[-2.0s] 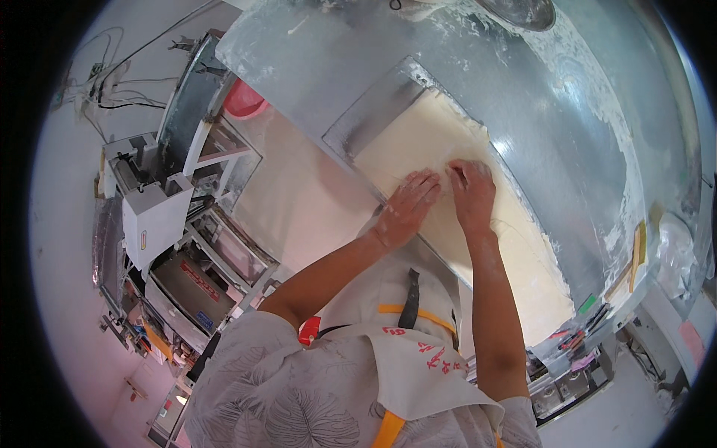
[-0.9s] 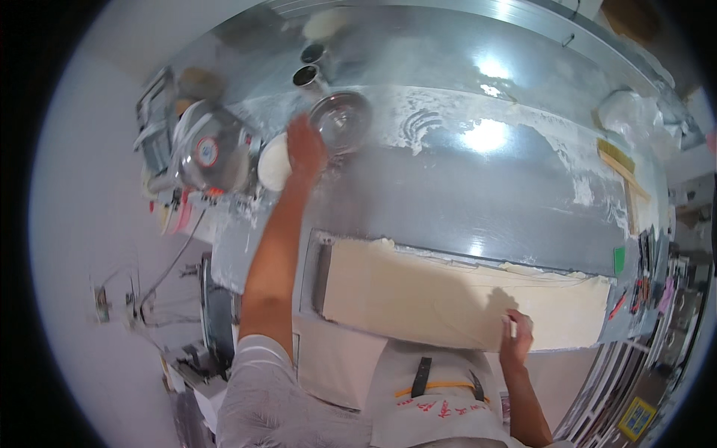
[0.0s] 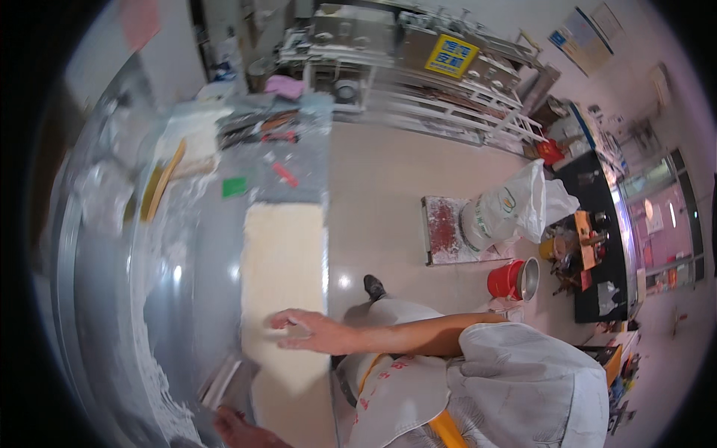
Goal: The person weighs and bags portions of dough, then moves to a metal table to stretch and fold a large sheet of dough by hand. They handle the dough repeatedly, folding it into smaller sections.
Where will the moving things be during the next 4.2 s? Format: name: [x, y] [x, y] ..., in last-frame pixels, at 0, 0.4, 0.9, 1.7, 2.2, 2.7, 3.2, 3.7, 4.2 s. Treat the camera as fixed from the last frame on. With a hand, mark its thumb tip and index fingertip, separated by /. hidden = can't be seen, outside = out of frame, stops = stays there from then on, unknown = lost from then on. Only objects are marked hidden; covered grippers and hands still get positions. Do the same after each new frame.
metal cylinder dough cutter: [227, 383] [332, 221] [383, 132] [450, 77] [494, 89] [501, 102] [478, 127] [456, 159] [340, 167]
left hand: [223, 411]/[233, 410] [306, 243]/[307, 245] [356, 139]/[356, 143] [432, 77]/[432, 79] [481, 85]/[479, 89] [493, 107]/[491, 111] [491, 125]/[484, 132] [448, 156]/[440, 164] [355, 185]/[357, 185]
right hand: [282, 343]/[274, 325] [372, 208]/[365, 210] [412, 134]/[410, 134] [468, 87]/[467, 90] [497, 99]/[500, 103] [490, 105]/[495, 107] [475, 119]/[502, 123] [441, 134]/[432, 173] [299, 169]/[266, 188]

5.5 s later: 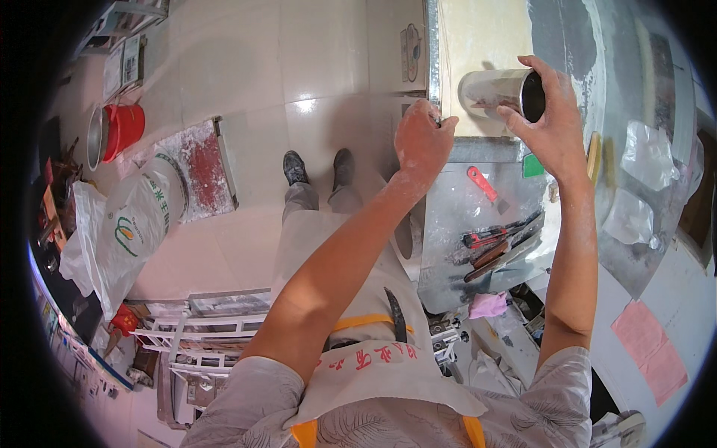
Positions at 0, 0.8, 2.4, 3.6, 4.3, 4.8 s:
metal cylinder dough cutter: [501, 95] [488, 54] [250, 368] hidden hidden hidden
left hand: [454, 122]/[435, 119] [452, 133]/[435, 124] [200, 337]/[202, 335] [78, 270]/[81, 272] unknown
right hand: [507, 105]/[525, 60] [504, 88]/[518, 74] [187, 277]/[182, 269] [73, 196]/[73, 196] unknown

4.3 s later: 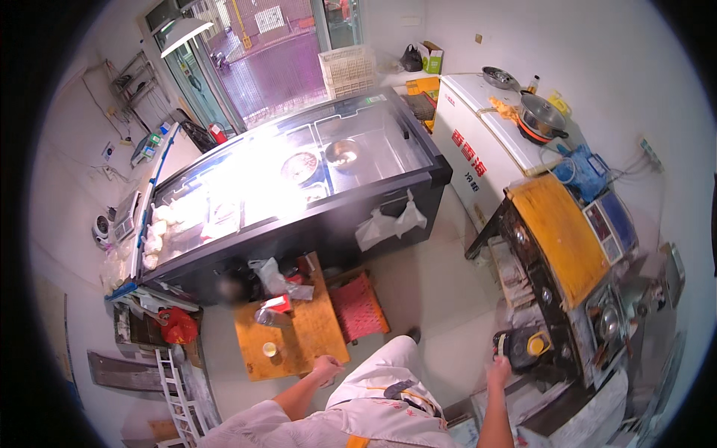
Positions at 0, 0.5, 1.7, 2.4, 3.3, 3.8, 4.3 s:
left hand: [344, 367]/[340, 368] [385, 247]/[386, 252] [371, 187]/[366, 189] [355, 102]/[357, 106] [245, 128]/[249, 128] [222, 149]/[225, 149] [200, 158]/[202, 159]
right hand: [489, 363]/[495, 359] [465, 203]/[464, 210] [410, 105]/[412, 105] [359, 103]/[360, 104] [287, 114]/[288, 116] [220, 132]/[222, 133] [169, 138]/[169, 139]

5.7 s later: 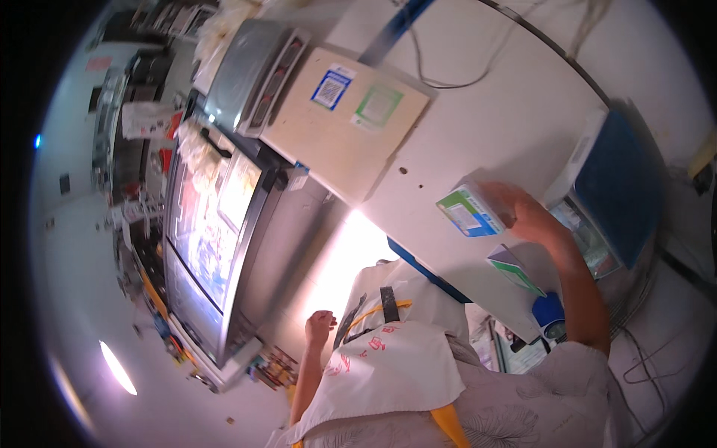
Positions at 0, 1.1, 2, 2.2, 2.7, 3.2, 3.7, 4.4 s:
left hand: [331, 313]/[333, 314] [326, 362]/[332, 362] [273, 386]/[277, 385] [261, 383]/[264, 382] [226, 364]/[228, 364] [203, 337]/[204, 337] [181, 301]/[182, 300] [175, 263]/[175, 264]
right hand: [499, 215]/[489, 185] [322, 277]/[324, 273] [233, 361]/[233, 361] [226, 360]/[224, 360] [198, 333]/[192, 328] [200, 327]/[198, 322] [201, 330]/[202, 329] [178, 311]/[179, 309]

